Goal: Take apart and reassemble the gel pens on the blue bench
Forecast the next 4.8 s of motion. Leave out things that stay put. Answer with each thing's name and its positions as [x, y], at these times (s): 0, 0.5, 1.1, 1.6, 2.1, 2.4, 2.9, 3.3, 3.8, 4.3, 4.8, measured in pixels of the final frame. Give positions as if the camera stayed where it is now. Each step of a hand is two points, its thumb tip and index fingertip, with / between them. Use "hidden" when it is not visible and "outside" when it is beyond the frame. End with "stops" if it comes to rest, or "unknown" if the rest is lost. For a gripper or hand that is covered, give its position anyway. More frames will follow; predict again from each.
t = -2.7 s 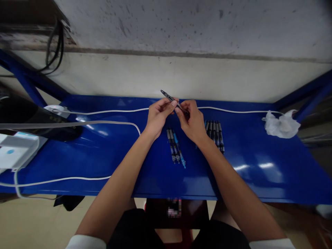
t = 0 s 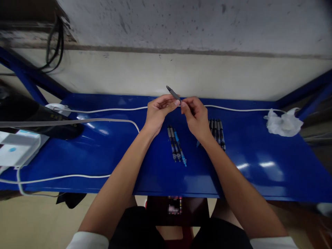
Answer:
black gel pen with grey grip: [178, 100] [178, 101] [175, 98] [177, 99] [175, 100] [172, 99] [175, 101] [169, 99] stops
left hand: [180, 103]/[177, 97] [180, 102]/[179, 94] [179, 99]/[177, 93] [180, 100]/[180, 96] [179, 100]/[179, 98] [176, 97]/[177, 96] [180, 101]/[180, 100] [169, 93]/[169, 99] [165, 91]/[166, 95] stops
right hand: [180, 103]/[181, 107] [188, 97]/[179, 110] [180, 101]/[178, 108] [179, 103]/[179, 106] [180, 103]/[178, 112] [179, 103]/[177, 111] [181, 103]/[180, 115] [175, 106]/[180, 107] [187, 98]/[182, 112] [182, 101]/[180, 111] [178, 105]/[178, 108]

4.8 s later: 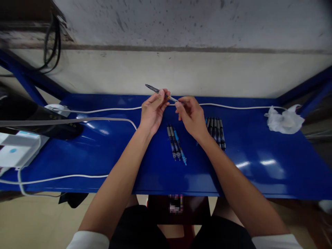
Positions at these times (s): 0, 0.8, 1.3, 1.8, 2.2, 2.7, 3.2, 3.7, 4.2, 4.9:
black gel pen with grey grip: [167, 95] [170, 97] [172, 98] [175, 95] [174, 99] [172, 98] [172, 97] [171, 97] [173, 98] [176, 98]
left hand: [164, 90]/[166, 92] [172, 93]/[174, 96] [175, 95]/[178, 97] [168, 90]/[171, 88] [172, 92]/[173, 90] [171, 93]/[171, 92] [171, 94]/[169, 95] [173, 94]/[172, 92] [177, 98]/[177, 92] [178, 99]/[179, 94]
right hand: [177, 103]/[178, 107] [183, 99]/[179, 112] [179, 100]/[180, 115] [179, 100]/[177, 111] [182, 96]/[178, 113] [179, 100]/[178, 110] [177, 102]/[179, 107] [180, 100]/[178, 109] [177, 101]/[178, 111] [179, 99]/[180, 112]

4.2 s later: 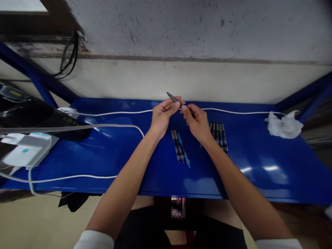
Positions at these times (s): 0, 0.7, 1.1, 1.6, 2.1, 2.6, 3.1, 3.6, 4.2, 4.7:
black gel pen with grey grip: [178, 104] [181, 104] [181, 103] [178, 103] [179, 104] [178, 103] [165, 94] [176, 99] stops
left hand: [182, 103]/[181, 98] [183, 104]/[184, 100] [183, 103]/[184, 102] [180, 101]/[180, 102] [179, 101]/[180, 102] [178, 100]/[178, 100] [167, 91]/[172, 92] [182, 100]/[185, 100] [178, 97]/[182, 99] [175, 95]/[183, 107]
right hand: [182, 106]/[183, 115] [184, 104]/[185, 117] [184, 103]/[187, 115] [185, 103]/[185, 114] [180, 107]/[183, 116] [181, 107]/[183, 116] [192, 156]/[192, 149] [185, 213]/[184, 206] [186, 208]/[185, 202] [185, 208]/[185, 199]

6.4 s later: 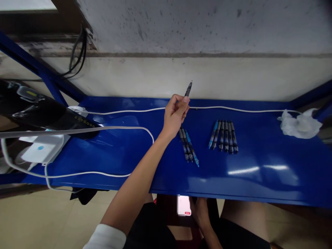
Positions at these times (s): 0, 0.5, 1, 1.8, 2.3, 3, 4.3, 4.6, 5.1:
black gel pen with grey grip: [185, 98] [187, 99] [188, 102] [222, 126] [223, 131] [239, 139] [275, 145] [294, 136] [302, 128]
left hand: [191, 95]/[186, 104] [189, 93]/[192, 107] [190, 93]/[194, 100] [227, 128]/[223, 126] [225, 130]/[223, 130] [232, 140]/[230, 133] [182, 145]/[182, 140] [185, 145]/[181, 137] [181, 147]/[180, 140]
right hand: [189, 194]/[192, 189] [191, 202]/[192, 191] [197, 198]/[192, 195] [213, 143]/[213, 142] [222, 143]/[218, 157] [256, 145]/[249, 146] [324, 147]/[308, 157] outside [286, 140]/[280, 131]

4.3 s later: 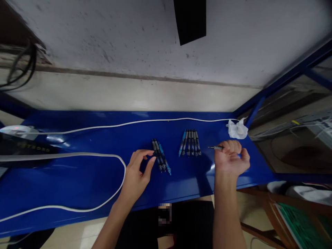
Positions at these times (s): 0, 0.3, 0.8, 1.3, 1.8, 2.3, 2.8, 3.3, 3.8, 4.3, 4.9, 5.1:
black gel pen with grey grip: [222, 148] [231, 140] [231, 136] [235, 145] [223, 125] [212, 129] [221, 131] [211, 140] [202, 144] stops
black gel pen with grey grip: [157, 156] [157, 156] [157, 156] [157, 156] [157, 156] [157, 156] [149, 154] [159, 158] [167, 149] [179, 117] [162, 135] [161, 137]
left hand: [153, 158]/[154, 153] [158, 157]/[154, 150] [154, 159]/[153, 153] [156, 159]/[154, 153] [156, 157]/[155, 154] [159, 155]/[154, 157] [151, 155]/[148, 159] [159, 156]/[156, 162] [168, 144]/[168, 149] [166, 129]/[158, 125] [157, 126]/[160, 120] [156, 128]/[159, 125]
right hand: [244, 148]/[239, 155] [257, 138]/[249, 148] [225, 145]/[223, 138] [235, 148]/[232, 147] [227, 123]/[221, 123] [223, 127]/[216, 126] [215, 130]/[212, 133] [204, 135]/[208, 147] [198, 132]/[203, 143] [171, 114]/[169, 113] [161, 129]/[163, 138] [160, 131]/[165, 143]

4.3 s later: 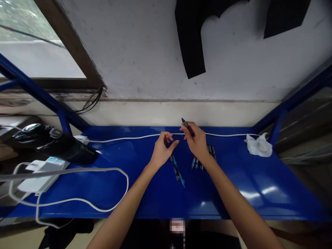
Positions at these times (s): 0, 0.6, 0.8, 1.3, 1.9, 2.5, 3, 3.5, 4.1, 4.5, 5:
black gel pen with grey grip: [189, 129] [174, 145] [174, 146] [174, 141] [174, 139] [172, 139] [171, 140] [170, 139] [166, 135] stops
left hand: [178, 141]/[172, 137] [170, 137]/[173, 132] [170, 139]/[172, 137] [171, 136]/[173, 135] [173, 138]/[173, 133] [172, 137]/[170, 136] [171, 137]/[167, 140] [166, 134]/[162, 139] [144, 128]/[145, 130] [149, 129]/[149, 130] [154, 130]/[152, 130]
right hand: [183, 128]/[181, 127] [174, 140]/[176, 148] [173, 141]/[177, 152] [174, 140]/[174, 150] [175, 141]/[174, 145] [175, 142]/[174, 144] [174, 143]/[175, 145] [175, 142]/[175, 142] stops

